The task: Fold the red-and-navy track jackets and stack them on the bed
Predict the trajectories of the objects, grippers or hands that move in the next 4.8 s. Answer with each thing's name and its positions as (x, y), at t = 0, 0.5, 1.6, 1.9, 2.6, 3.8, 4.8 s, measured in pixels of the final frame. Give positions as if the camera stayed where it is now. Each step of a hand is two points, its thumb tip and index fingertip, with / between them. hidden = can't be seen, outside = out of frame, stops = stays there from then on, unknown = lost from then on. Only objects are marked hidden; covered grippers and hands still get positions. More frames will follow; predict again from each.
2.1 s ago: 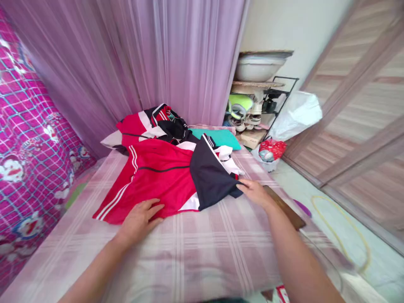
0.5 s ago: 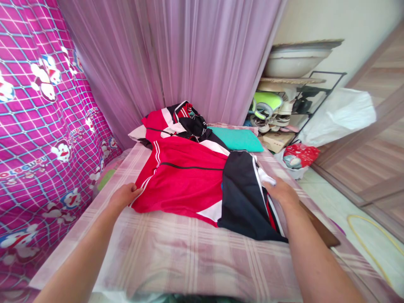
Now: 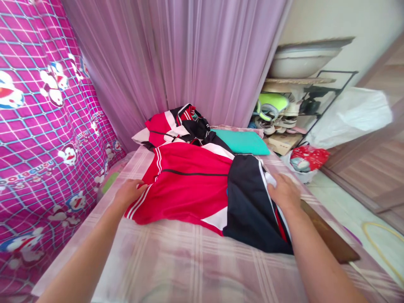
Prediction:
red, navy and white track jacket: (202, 190) (204, 191) (203, 190) (203, 191) (202, 190) (204, 190) (198, 181)
left hand: (146, 184)/(144, 185) (163, 176)/(157, 176) (156, 160)/(154, 162) (153, 164)/(149, 160) unknown
right hand: (270, 182)/(270, 173) (260, 185)/(262, 179) (260, 185)/(262, 179) (260, 185)/(262, 180) (260, 186)/(262, 180) (217, 140)/(218, 134) (251, 184)/(248, 181)

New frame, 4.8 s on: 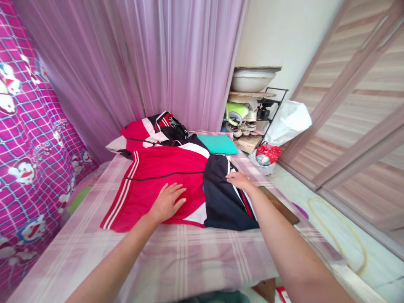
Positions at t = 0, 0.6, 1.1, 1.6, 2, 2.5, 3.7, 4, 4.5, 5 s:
red, navy and white track jacket: (181, 183) (182, 184) (183, 184) (182, 185) (184, 186) (184, 190) (174, 180) (173, 177) (174, 175) (176, 179)
left hand: (184, 199)/(186, 189) (205, 211)/(205, 217) (169, 208)/(168, 210) (128, 226)/(134, 220) (124, 224)/(134, 223) (130, 178)/(124, 179) (125, 173)/(118, 172) (152, 196)/(154, 192) (170, 209)/(173, 208) (172, 218)/(175, 215)
right hand: (226, 180)/(224, 178) (222, 189)/(220, 191) (233, 195)/(229, 196) (233, 224)/(222, 213) (240, 218)/(243, 225) (218, 160)/(216, 157) (199, 159)/(204, 148) (208, 175)/(207, 179) (229, 202)/(228, 207) (228, 179)/(231, 182)

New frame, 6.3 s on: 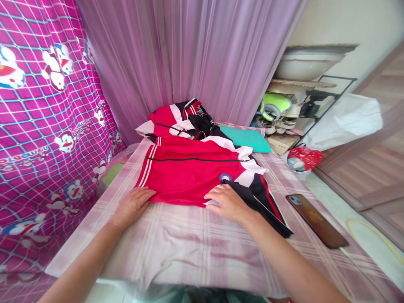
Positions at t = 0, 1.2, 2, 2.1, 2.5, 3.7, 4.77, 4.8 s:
left hand: (150, 199)/(156, 192) (170, 173)/(167, 165) (170, 175)/(167, 164) (170, 175)/(169, 166) stops

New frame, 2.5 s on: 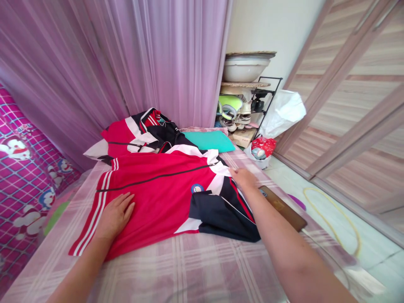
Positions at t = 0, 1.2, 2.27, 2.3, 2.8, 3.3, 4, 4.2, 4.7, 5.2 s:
left hand: (134, 204)/(134, 196) (137, 207)/(136, 196) (136, 206)/(136, 193) (136, 205)/(136, 193) (135, 203)/(135, 192) (135, 203)/(135, 192) (197, 230)/(203, 218) (204, 230)/(211, 220) (208, 231)/(215, 230) (170, 209)/(168, 196)
right hand: (229, 167)/(234, 175) (217, 157)/(215, 154) (213, 184)/(210, 182) (213, 192)/(210, 188) (255, 185)/(256, 176) (211, 214)/(215, 214) (231, 191)/(232, 185) (231, 192)/(238, 188) (240, 190)/(237, 181) (191, 192)/(190, 181)

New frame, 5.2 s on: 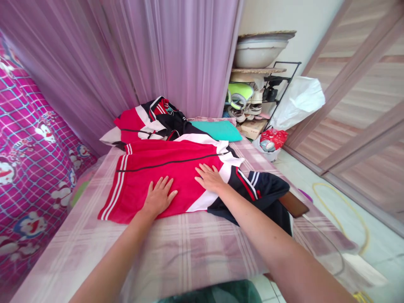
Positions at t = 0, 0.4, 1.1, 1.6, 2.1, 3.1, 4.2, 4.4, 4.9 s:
left hand: (176, 190)/(175, 180) (151, 191)/(145, 182) (137, 182)/(136, 175) (143, 184)/(136, 175) (158, 173)/(154, 166) stops
right hand: (195, 176)/(196, 167) (212, 170)/(213, 163) (205, 166)/(208, 159) (197, 166)/(200, 159) (197, 165)/(200, 158) (240, 176)/(242, 176) (239, 188)/(241, 189) (244, 192)/(244, 195) (220, 177)/(218, 170)

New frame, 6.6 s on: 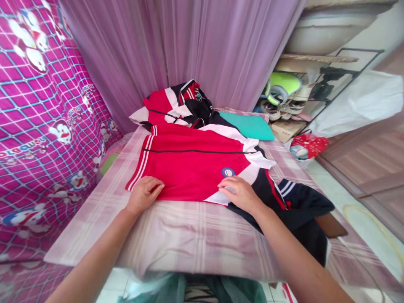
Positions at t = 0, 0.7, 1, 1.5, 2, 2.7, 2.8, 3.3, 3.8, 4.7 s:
left hand: (163, 185)/(164, 186) (149, 195)/(151, 189) (144, 194)/(147, 193) (165, 185)/(168, 182) (182, 187)/(180, 173) (181, 186)/(180, 172) (181, 186)/(180, 172) (179, 185)/(179, 172) stops
right hand: (221, 188)/(218, 188) (210, 200)/(210, 206) (209, 202)/(206, 206) (198, 177)/(195, 168) (192, 181)/(193, 171) (215, 176)/(213, 168) (243, 172)/(240, 165) (296, 173)/(298, 173) (248, 167)/(242, 169) (275, 176)/(273, 176)

